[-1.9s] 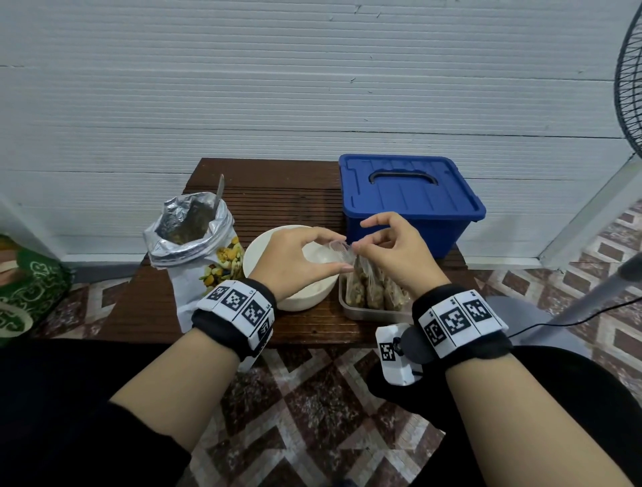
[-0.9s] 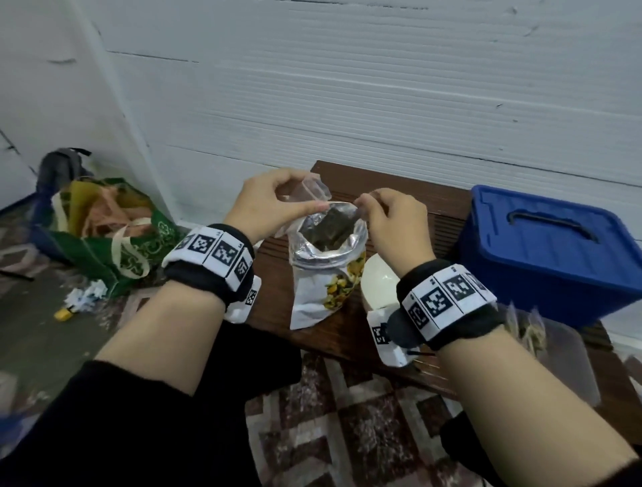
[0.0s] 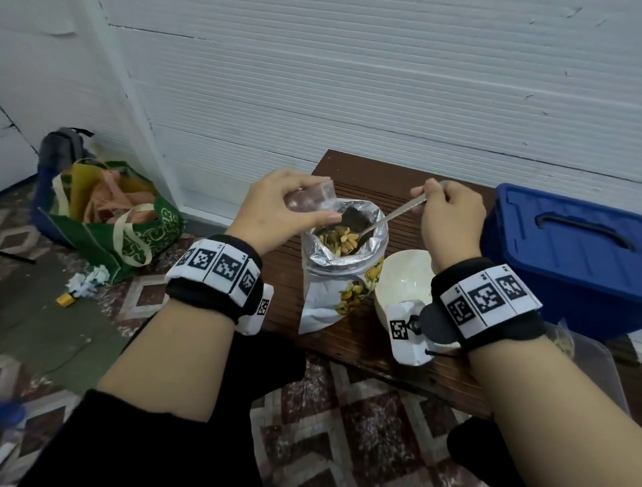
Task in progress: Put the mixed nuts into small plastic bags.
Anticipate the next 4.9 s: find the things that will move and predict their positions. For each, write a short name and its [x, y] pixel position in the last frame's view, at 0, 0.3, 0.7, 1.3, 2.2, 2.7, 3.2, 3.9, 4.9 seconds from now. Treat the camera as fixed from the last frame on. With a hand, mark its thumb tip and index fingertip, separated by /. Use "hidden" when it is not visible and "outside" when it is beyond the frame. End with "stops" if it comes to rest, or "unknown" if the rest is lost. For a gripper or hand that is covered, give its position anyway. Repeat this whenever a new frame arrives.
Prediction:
small clear plastic bag: [310, 198] [307, 204] [323, 213] [329, 206] [322, 191] [323, 190] [312, 197] [331, 207] [321, 193]
metal spoon: [386, 218] [401, 203] [397, 194] [379, 175] [356, 218] [387, 223] [412, 201] [387, 180] [358, 219]
left hand: [342, 222]/[333, 182] [332, 229]/[324, 195] [349, 240]/[341, 208] [359, 227]/[346, 207] [348, 204]/[337, 194] [346, 205]/[336, 190] [338, 217]/[327, 193] [358, 229]/[348, 199] [340, 205]/[334, 201]
right hand: [433, 180]/[410, 194] [465, 160]/[437, 175] [454, 152]/[428, 165] [423, 138]/[400, 148] [362, 217]/[355, 221] [416, 189]/[395, 205] [473, 160]/[445, 171] [435, 137]/[410, 148] [363, 217]/[357, 222]

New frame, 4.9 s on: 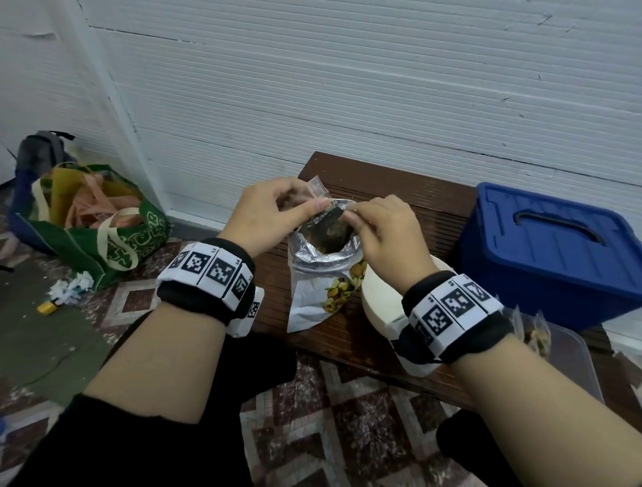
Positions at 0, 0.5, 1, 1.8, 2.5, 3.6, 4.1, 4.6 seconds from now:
small clear plastic bag: [306, 193] [306, 191] [300, 198] [303, 187] [307, 177] [552, 300] [601, 330] [583, 364]
metal spoon: [343, 218] [371, 219] [402, 182] [384, 142] [364, 213] [374, 218] stops
left hand: [326, 204]/[319, 200] [330, 203]/[322, 198] [326, 215]/[317, 198] [332, 200]/[317, 187] [329, 183]/[312, 168] [535, 318]/[528, 272] [536, 321]/[525, 282] [444, 290]/[431, 274]
right hand: [348, 216]/[343, 220] [410, 179]/[388, 193] [469, 139]/[437, 154] [446, 98]/[416, 110] [364, 197]/[363, 216] [557, 263]/[556, 301] [610, 289]/[601, 313] [569, 329]/[578, 351]

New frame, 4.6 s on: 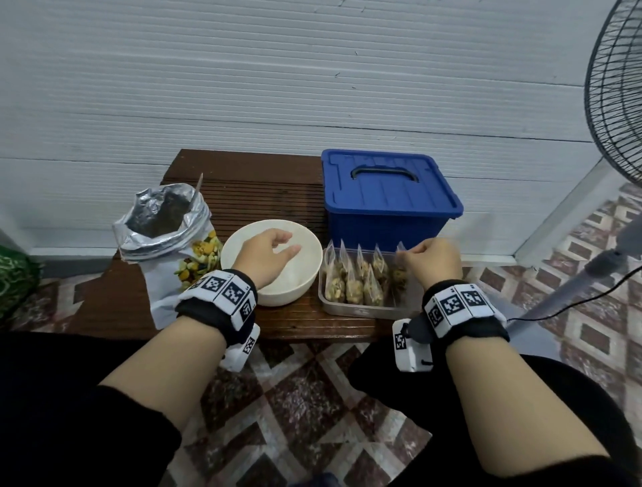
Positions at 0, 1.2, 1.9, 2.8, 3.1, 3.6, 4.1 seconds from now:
small clear plastic bag: [399, 271] [381, 270] hidden hidden hidden hidden hidden
small clear plastic bag: hidden [304, 215] [323, 221] [321, 231] [307, 224] [184, 166] [116, 184]
left hand: [298, 246]/[290, 235] [292, 225]/[295, 219] [297, 221]/[293, 213] [341, 250]/[333, 220] [323, 240]/[317, 214] [212, 188]/[192, 149] [150, 200]/[135, 175]
right hand: [397, 250]/[403, 264] [365, 220]/[366, 225] [340, 228]/[356, 204] [344, 221]/[340, 221] [334, 219]/[331, 223] [254, 166]/[246, 183] [190, 184]/[200, 208]

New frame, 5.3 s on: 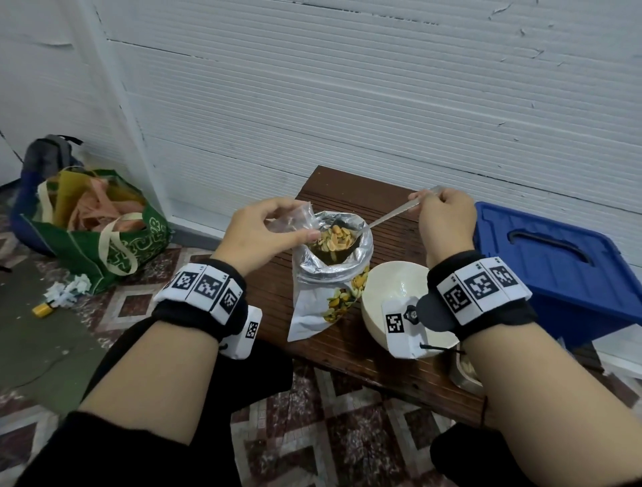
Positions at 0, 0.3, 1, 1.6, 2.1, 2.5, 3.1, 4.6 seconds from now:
small clear plastic bag: [294, 220] [306, 224] [316, 206] [308, 215] [312, 217] [307, 219] [319, 225] [304, 215]
metal spoon: [385, 217] [398, 202] [375, 174] [345, 232] [371, 232] [390, 220] [373, 199] [346, 230]
left hand: [321, 238]/[310, 210] [329, 246]/[322, 215] [339, 223]/[324, 211] [330, 227]/[317, 212] [335, 230]/[319, 212] [331, 233]/[318, 214] [345, 246]/[333, 215] [326, 226]/[315, 216]
right hand: [428, 193]/[409, 203] [447, 176]/[428, 188] [416, 147]/[400, 146] [349, 236]/[343, 241] [395, 207]/[380, 224] [436, 192]/[417, 203] [411, 168]/[392, 184] [348, 230]/[356, 248]

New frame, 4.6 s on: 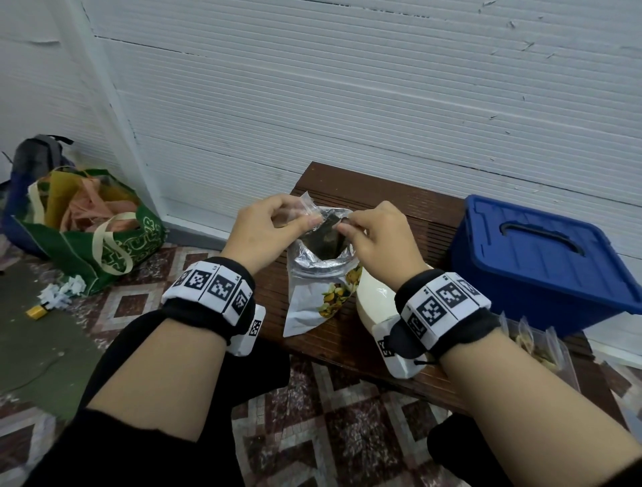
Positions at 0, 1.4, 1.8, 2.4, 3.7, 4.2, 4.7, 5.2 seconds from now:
small clear plastic bag: [297, 210] [304, 217] [315, 212] [298, 199] [505, 266] [575, 344] [583, 377] [559, 385]
metal spoon: [339, 224] [371, 193] [370, 182] [395, 191] [363, 221] stops
left hand: [318, 220]/[308, 211] [331, 238]/[321, 208] [335, 234]/[321, 208] [322, 209]/[315, 194] [492, 276]/[486, 230] [542, 351]/[538, 307] [512, 330]/[506, 299] [431, 310]/[418, 287]
right hand: [341, 223]/[349, 242] [411, 166]/[394, 186] [409, 153]/[395, 165] [444, 168]/[422, 174] [495, 238]/[497, 261] [552, 294]/[557, 322] [567, 340]/[577, 359] [523, 355]/[546, 369]

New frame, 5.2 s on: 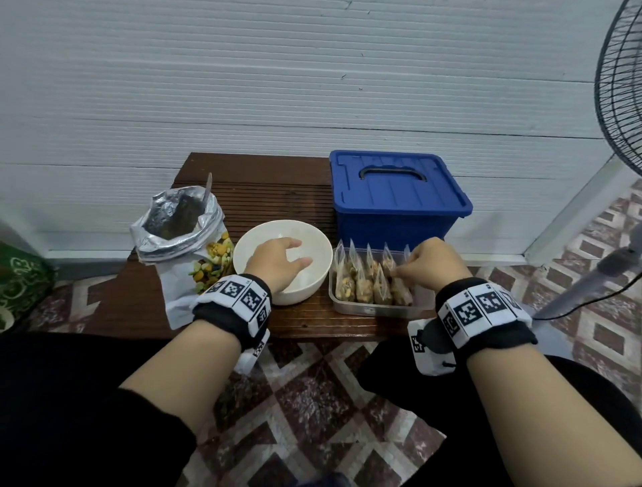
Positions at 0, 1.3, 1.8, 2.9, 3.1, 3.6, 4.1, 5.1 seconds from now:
small clear plastic bag: hidden [309, 237] [341, 224] [348, 248] [343, 244] [325, 228] [169, 162] [149, 200]
metal spoon: [207, 192] [207, 192] [207, 192] [207, 192] [207, 192] [207, 192] [200, 194] [188, 198]
left hand: [310, 259]/[298, 243] [310, 231]/[308, 234] [322, 211]/[317, 216] [365, 276]/[360, 221] [365, 269]/[357, 227] [346, 246]/[335, 215] [200, 181]/[180, 147] [180, 209]/[165, 190]
right hand: [388, 273]/[405, 279] [370, 240]/[379, 249] [344, 248]/[344, 248] [352, 243]/[354, 244] [364, 228]/[357, 243] [356, 232]/[350, 230] [235, 174]/[242, 189] [190, 196]/[198, 204]

